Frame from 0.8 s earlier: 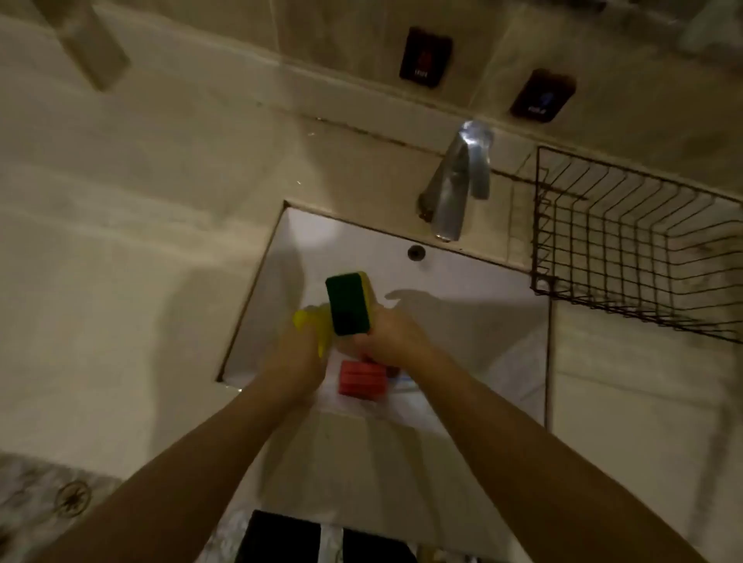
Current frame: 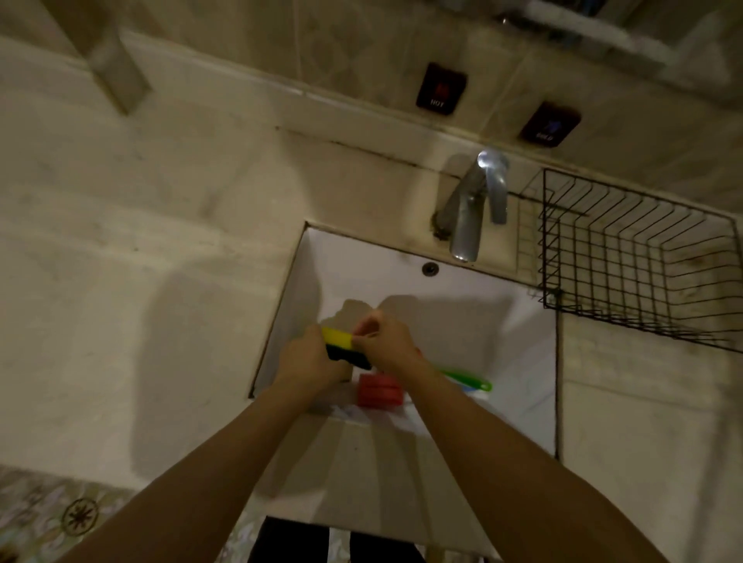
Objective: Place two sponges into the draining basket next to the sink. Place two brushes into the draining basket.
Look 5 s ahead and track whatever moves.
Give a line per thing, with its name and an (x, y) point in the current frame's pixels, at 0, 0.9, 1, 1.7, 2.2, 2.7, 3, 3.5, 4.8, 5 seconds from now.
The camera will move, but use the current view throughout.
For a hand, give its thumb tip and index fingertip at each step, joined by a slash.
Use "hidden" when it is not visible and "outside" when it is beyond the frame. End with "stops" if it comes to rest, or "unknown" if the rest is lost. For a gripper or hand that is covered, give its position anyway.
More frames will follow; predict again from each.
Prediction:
green and yellow sponge: (345, 346) (525, 337) (559, 330) (608, 238) (584, 234) hidden hidden hidden (580, 240) (580, 240)
green and yellow sponge: hidden (466, 373) (505, 365) (600, 291) (598, 278) (614, 238) (594, 230) (583, 229) stops
red foam brush with green handle: (441, 373) (441, 373) (441, 373) (441, 373) (441, 373) (441, 373) (441, 373) (441, 373) (445, 361) (460, 360)
red foam brush with blue handle: (404, 392) (404, 392) (404, 392) (404, 392) (404, 392) (404, 392) (404, 392) (404, 392) (395, 381) (402, 377)
left hand: (346, 364)/(325, 340) (459, 323)/(462, 362) (519, 360)/(499, 355) (589, 306)/(592, 281) (598, 290)/(576, 275) (593, 273)/(571, 262) (567, 286)/(562, 277) (572, 308)/(556, 292) (440, 377)/(440, 363) (447, 376)/(440, 369)
right hand: (358, 339)/(357, 335) (541, 338)/(536, 325) (567, 332)/(564, 315) (620, 246)/(620, 239) (592, 239)/(593, 245) (635, 238)/(626, 234) (616, 232)/(615, 230) (606, 248)/(604, 244) (437, 380)/(443, 382) (463, 374)/(452, 371)

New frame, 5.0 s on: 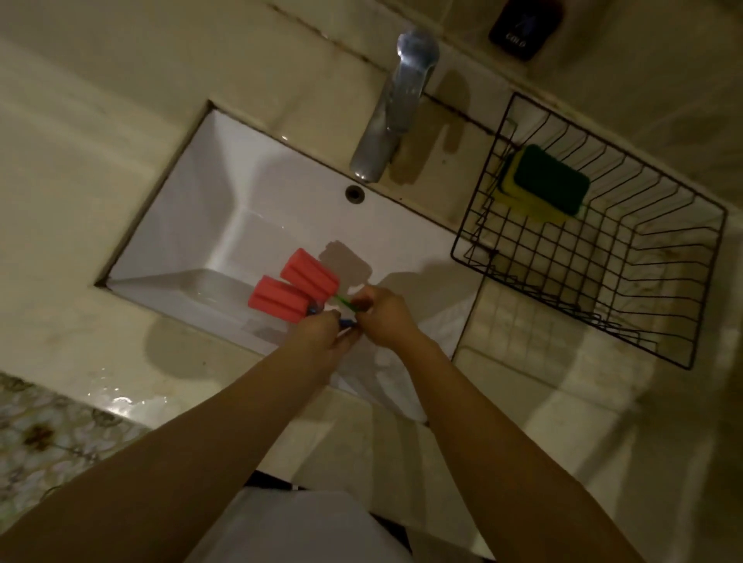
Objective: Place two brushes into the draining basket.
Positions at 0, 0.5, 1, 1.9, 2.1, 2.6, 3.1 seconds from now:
red foam brush with green handle: (339, 297) (470, 257) (559, 245) (549, 236) (548, 241) (614, 282) (614, 282)
red foam brush with blue handle: (313, 311) (398, 290) (441, 284) (423, 285) (428, 290) (494, 280) (577, 243)
left hand: (342, 317)/(343, 309) (431, 305)/(441, 312) (471, 300)/(486, 307) (452, 300)/(466, 307) (456, 308)/(470, 315) (520, 300)/(543, 296) (517, 287)/(516, 297)
right hand: (362, 318)/(353, 313) (483, 280)/(473, 263) (578, 271)/(564, 254) (575, 251)/(564, 233) (560, 244)/(552, 237) (514, 281)/(502, 286) (594, 252)/(585, 244)

